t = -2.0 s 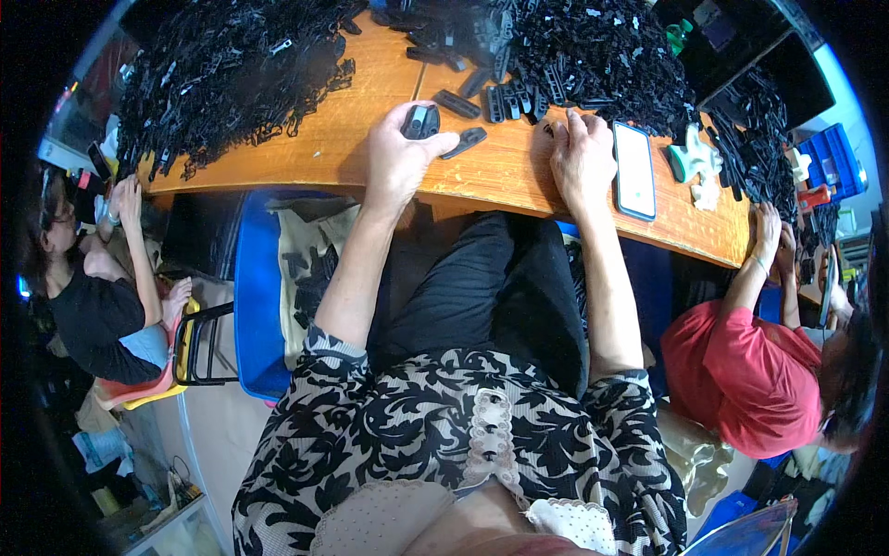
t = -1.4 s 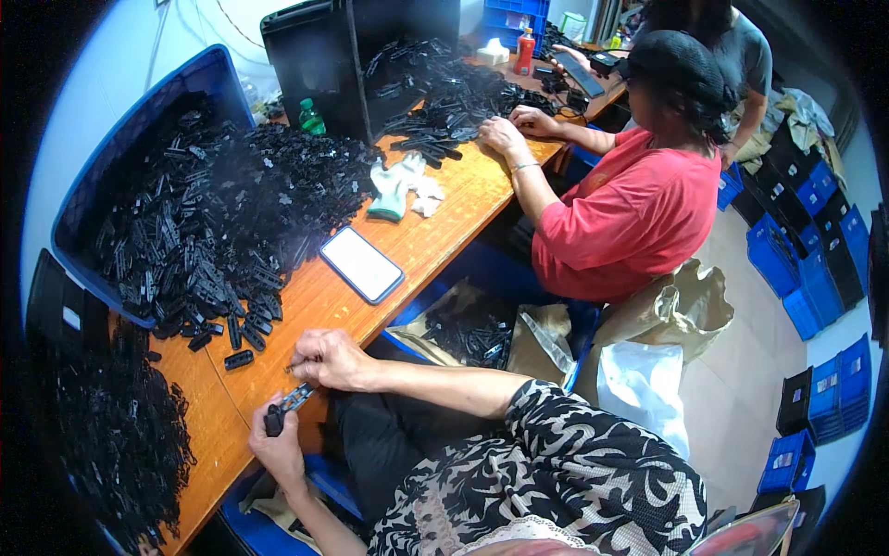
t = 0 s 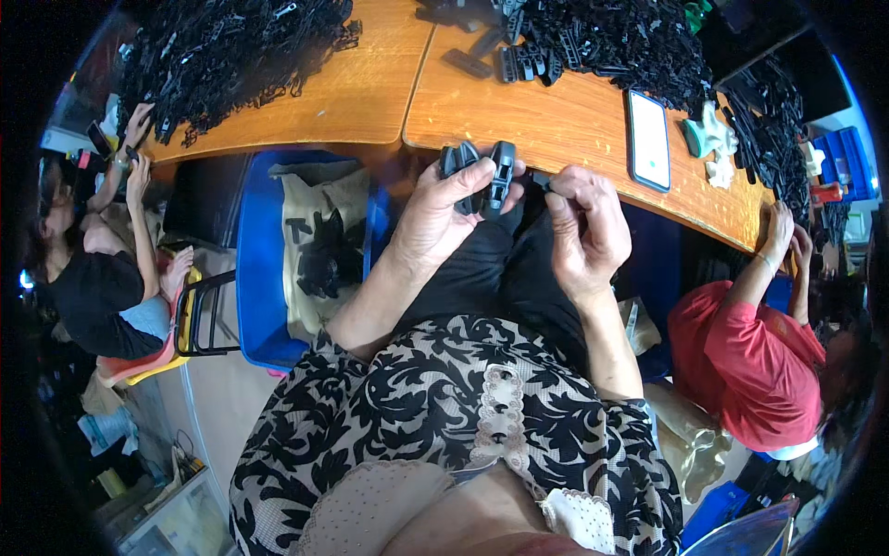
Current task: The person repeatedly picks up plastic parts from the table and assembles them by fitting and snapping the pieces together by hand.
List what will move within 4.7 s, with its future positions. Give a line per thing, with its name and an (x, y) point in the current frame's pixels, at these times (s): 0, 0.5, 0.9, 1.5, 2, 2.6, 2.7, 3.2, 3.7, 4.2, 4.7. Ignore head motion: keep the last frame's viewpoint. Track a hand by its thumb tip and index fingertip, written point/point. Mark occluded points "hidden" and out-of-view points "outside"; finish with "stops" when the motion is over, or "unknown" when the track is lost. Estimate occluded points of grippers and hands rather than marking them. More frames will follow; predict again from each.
bunch of black plastic clips: (460, 172) (470, 179) (458, 184) (412, 206) hidden hidden hidden hidden hidden hidden hidden
black plastic clip: (499, 178) (478, 209) (471, 215) (450, 210) hidden hidden hidden hidden hidden hidden hidden
black plastic clip: (468, 63) (468, 63) (468, 63) (468, 63) (468, 63) (489, 134) (492, 148) (507, 157) (482, 197) (478, 138) (468, 26)
black plastic clip: (486, 42) (486, 42) (486, 42) (486, 42) (486, 42) (486, 42) (486, 42) (486, 42) (486, 42) (486, 42) (480, 67)
small black spring piece: (540, 179) (500, 192) (497, 198) hidden hidden hidden hidden hidden hidden hidden hidden
small black spring piece: hidden hidden hidden hidden hidden (554, 127) (542, 134) (521, 159) hidden hidden hidden
left hand: (482, 164)/(498, 152) (487, 171)/(496, 182) (484, 185)/(486, 200) (431, 230)/(432, 212) (430, 93)/(435, 67) (476, 131)/(498, 122) (481, 146)/(504, 134) (491, 161)/(514, 146) (485, 168)/(505, 180) (474, 123)/(489, 143) (495, 35)/(476, 23)
right hand: (549, 193)/(557, 188) (518, 217)/(509, 205) (523, 220)/(506, 210) (479, 170)/(477, 157) (574, 81)/(578, 74) (562, 138)/(562, 129) (551, 148)/(554, 141) (519, 177)/(528, 165) (513, 202)/(507, 186) (578, 107)/(575, 88) (569, 92)/(578, 69)

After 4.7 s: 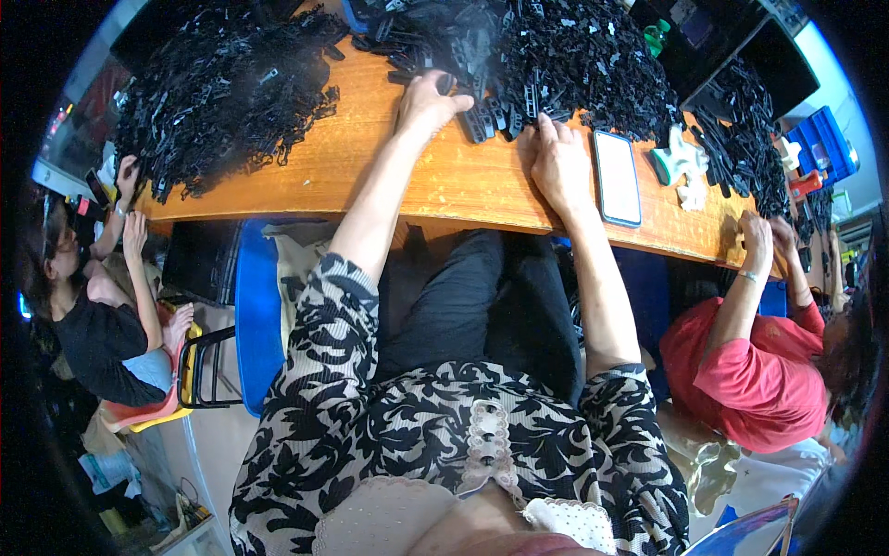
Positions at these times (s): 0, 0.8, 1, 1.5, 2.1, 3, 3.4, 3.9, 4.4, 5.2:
black plastic clip: (444, 85) (409, 193) (429, 217) (432, 227) (435, 224) (432, 224) (436, 230) (402, 224) (423, 224) (421, 235)
black plastic clip: (455, 131) (445, 185) (466, 210) (468, 221) (472, 218) (464, 232) (459, 248) (431, 218) (442, 227) (447, 224)
small black spring piece: hidden (551, 160) (559, 168) (540, 197) (530, 200) (477, 225) hidden hidden hidden hidden
left hand: (470, 92)/(452, 80) (432, 187)/(446, 167) (451, 211)/(465, 190) (453, 222)/(469, 204) (456, 218)/(472, 202) (452, 216)/(473, 217) (458, 223)/(470, 232) (427, 213)/(433, 210) (429, 211)/(452, 221) (432, 212)/(448, 202)
right hand: (543, 142)/(550, 118) (558, 167)/(561, 164) (570, 177)/(569, 170) (559, 218)/(558, 194) (540, 206)/(540, 192) (492, 236)/(491, 228) (493, 256)/(484, 242) (566, 233)/(560, 216) (647, 255)/(648, 234) (637, 245)/(637, 220)

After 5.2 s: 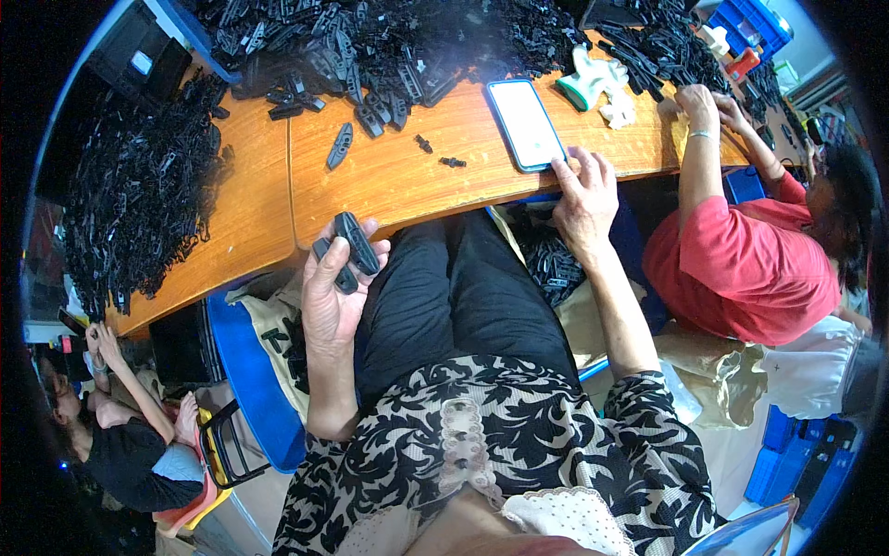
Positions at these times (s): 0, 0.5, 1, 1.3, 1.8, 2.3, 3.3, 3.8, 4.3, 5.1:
black plastic clip: (335, 265) (333, 264) (285, 218) (269, 174) (265, 184) (285, 155) (332, 229) (349, 248) (345, 251) (313, 295)
black plastic clip: (357, 243) (355, 253) (306, 208) (281, 165) (279, 174) (297, 146) (356, 225) (373, 244) (368, 246) (325, 287)
black plastic clip: (339, 146) (339, 146) (339, 146) (339, 146) (339, 146) (339, 146) (370, 207) (383, 226) (376, 229) (331, 293)
small black spring piece: (453, 163) (453, 163) (453, 163) (453, 163) (453, 163) (453, 163) (421, 191) (401, 210) (400, 223) hidden
left hand: (335, 240)/(350, 221) (344, 249)/(354, 228) (311, 194)/(312, 187) (298, 156)/(291, 149) (293, 162)/(287, 159) (317, 140)/(304, 128) (352, 209)/(360, 190) (370, 224)/(377, 211) (380, 231)/(382, 217) (335, 278)/(338, 267)
right hand: (570, 183)/(559, 157) (564, 183)/(554, 156) (551, 170)/(565, 147) (500, 140)/(551, 107) (499, 133)/(546, 99) (510, 129)/(543, 85) (483, 192)/(474, 167) (414, 220)/(406, 198) (418, 234)/(405, 224) (375, 319)/(346, 297)

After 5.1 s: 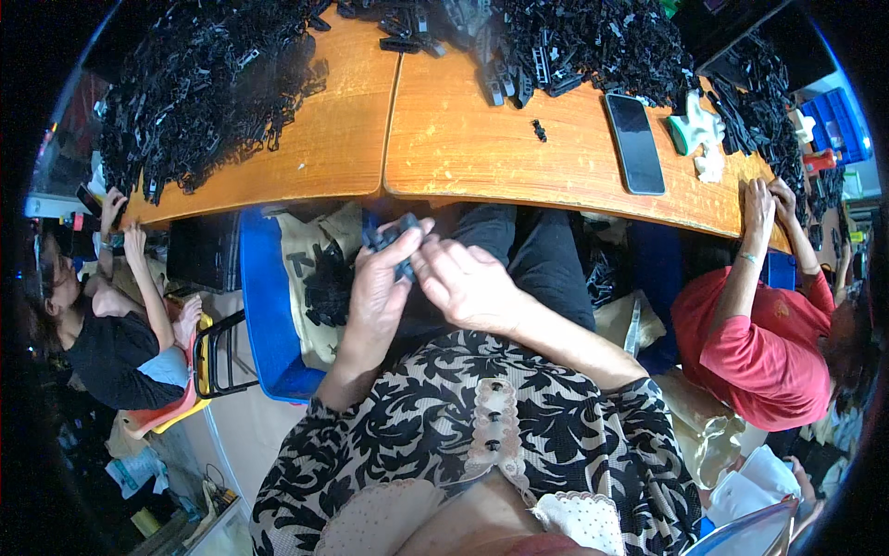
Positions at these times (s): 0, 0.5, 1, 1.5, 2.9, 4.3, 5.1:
black plastic clip: (492, 86) (492, 86) (490, 113) (419, 180) (432, 297) (472, 336) (462, 306)
small black spring piece: (539, 131) (531, 133) (535, 147) (522, 147) hidden hidden hidden
left hand: (411, 231)/(414, 221) (375, 147)/(370, 131) (477, 119)/(481, 98) (423, 185)/(423, 151) (429, 276)/(451, 280) (446, 336)/(458, 323) (458, 302)/(454, 285)
right hand: (439, 283)/(420, 254) (536, 136)/(543, 130) (533, 154)/(550, 152) (529, 156)/(532, 151) (458, 301)/(437, 290) (624, 102)/(628, 80) (588, 105)/(567, 84)

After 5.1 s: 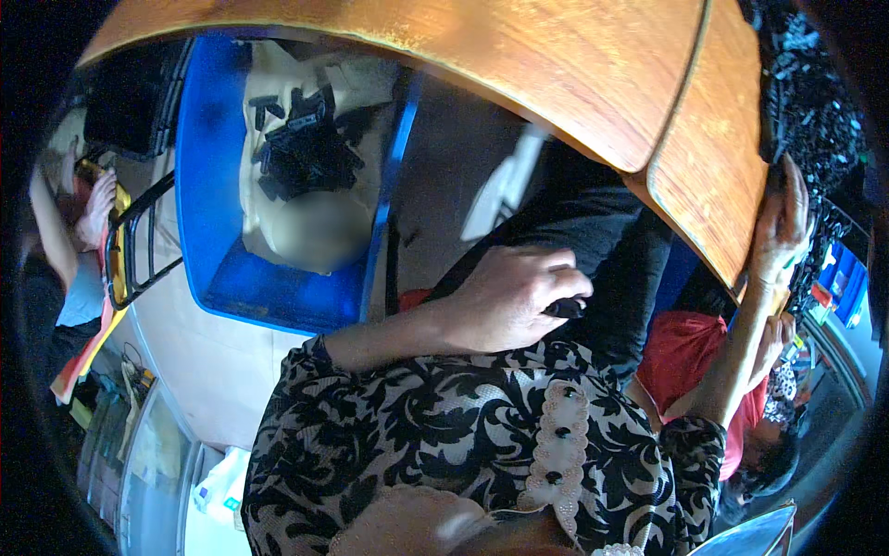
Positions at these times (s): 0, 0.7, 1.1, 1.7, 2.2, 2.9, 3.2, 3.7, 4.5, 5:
black plastic clip: (564, 307) (742, 99) (722, 74) (719, 30) (698, 216) (720, 248) (720, 256) (713, 249) (702, 255) (707, 249)
black plastic clip: hidden hidden (749, 109) (761, 103) (715, 221) (748, 242) (741, 251) (725, 246) (674, 291) (703, 253)
small black spring piece: hidden hidden hidden (769, 191) (753, 218) (760, 279) (759, 281) (754, 284) hidden hidden
left hand: (574, 313)/(583, 294) (727, 80)/(774, 94) (726, 88)/(743, 66) (744, 66)/(729, 48) (733, 200)/(735, 192) (755, 241)/(751, 221) (756, 247)/(757, 228) (746, 236)/(750, 224) (716, 293)/(706, 266) (708, 289)/(708, 256)
right hand: (782, 189)/(786, 159) (766, 186)/(777, 166) (769, 161)/(787, 156) (762, 193)/(779, 183) (749, 225)/(756, 218) (733, 293)/(766, 293) (741, 288)/(768, 295) (738, 291)/(760, 298) (713, 305)/(726, 296) (717, 260)/(710, 231)

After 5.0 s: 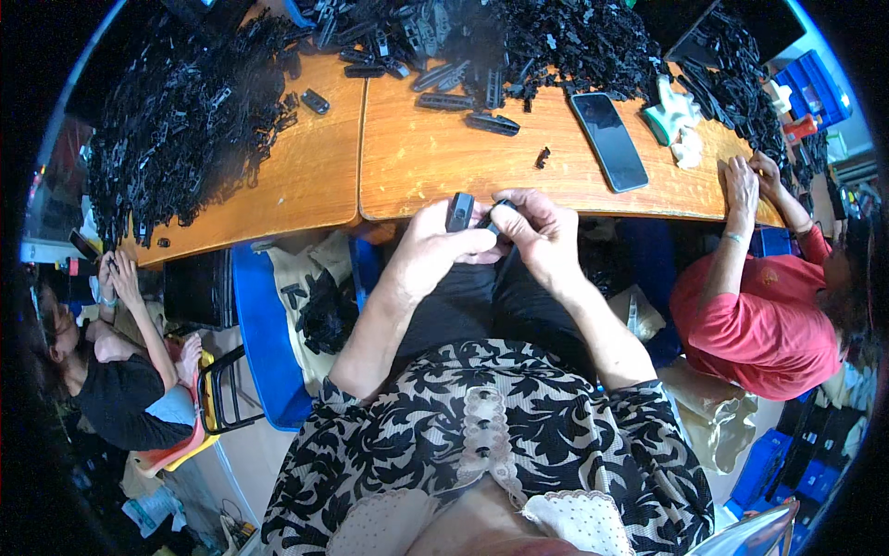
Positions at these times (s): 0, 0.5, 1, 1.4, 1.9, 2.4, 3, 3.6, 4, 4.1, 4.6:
black plastic clip: (460, 213) (444, 183) (430, 155) (428, 190) (428, 197) (439, 229) (333, 294) hidden hidden hidden hidden
black plastic clip: (497, 215) (473, 186) (448, 157) (444, 190) hidden hidden hidden hidden hidden hidden hidden
black plastic clip: (492, 124) (491, 117) (473, 147) (469, 179) (449, 231) (462, 253) hidden hidden hidden hidden hidden
black plastic clip: (446, 101) (446, 101) (446, 101) (446, 101) (446, 101) (446, 101) (446, 101) (441, 129) (439, 146) (435, 147) (445, 178)
small black spring piece: (543, 157) (537, 165) (523, 173) (488, 186) hidden hidden hidden hidden hidden hidden hidden
small black spring piece: hidden hidden hidden hidden hidden hidden hidden (521, 126) (514, 147) (501, 154) (462, 178)
left hand: (486, 232)/(490, 214) (492, 127)/(499, 110) (452, 137)/(458, 129) (452, 179)/(463, 162) (457, 199)/(463, 209) (469, 250)/(470, 240) (347, 310)/(344, 292) (436, 104)/(440, 85) (427, 157)/(431, 132) (426, 157)/(423, 135) (435, 188)/(443, 171)
right hand: (496, 210)/(493, 199) (549, 172)/(544, 158) (527, 193)/(535, 187) (497, 207)/(508, 201) (500, 235)/(492, 221) (498, 257)/(491, 228) (515, 122)/(525, 114) (530, 127)/(533, 122) (524, 157)/(528, 151) (511, 166)/(514, 159) (470, 195)/(473, 183)

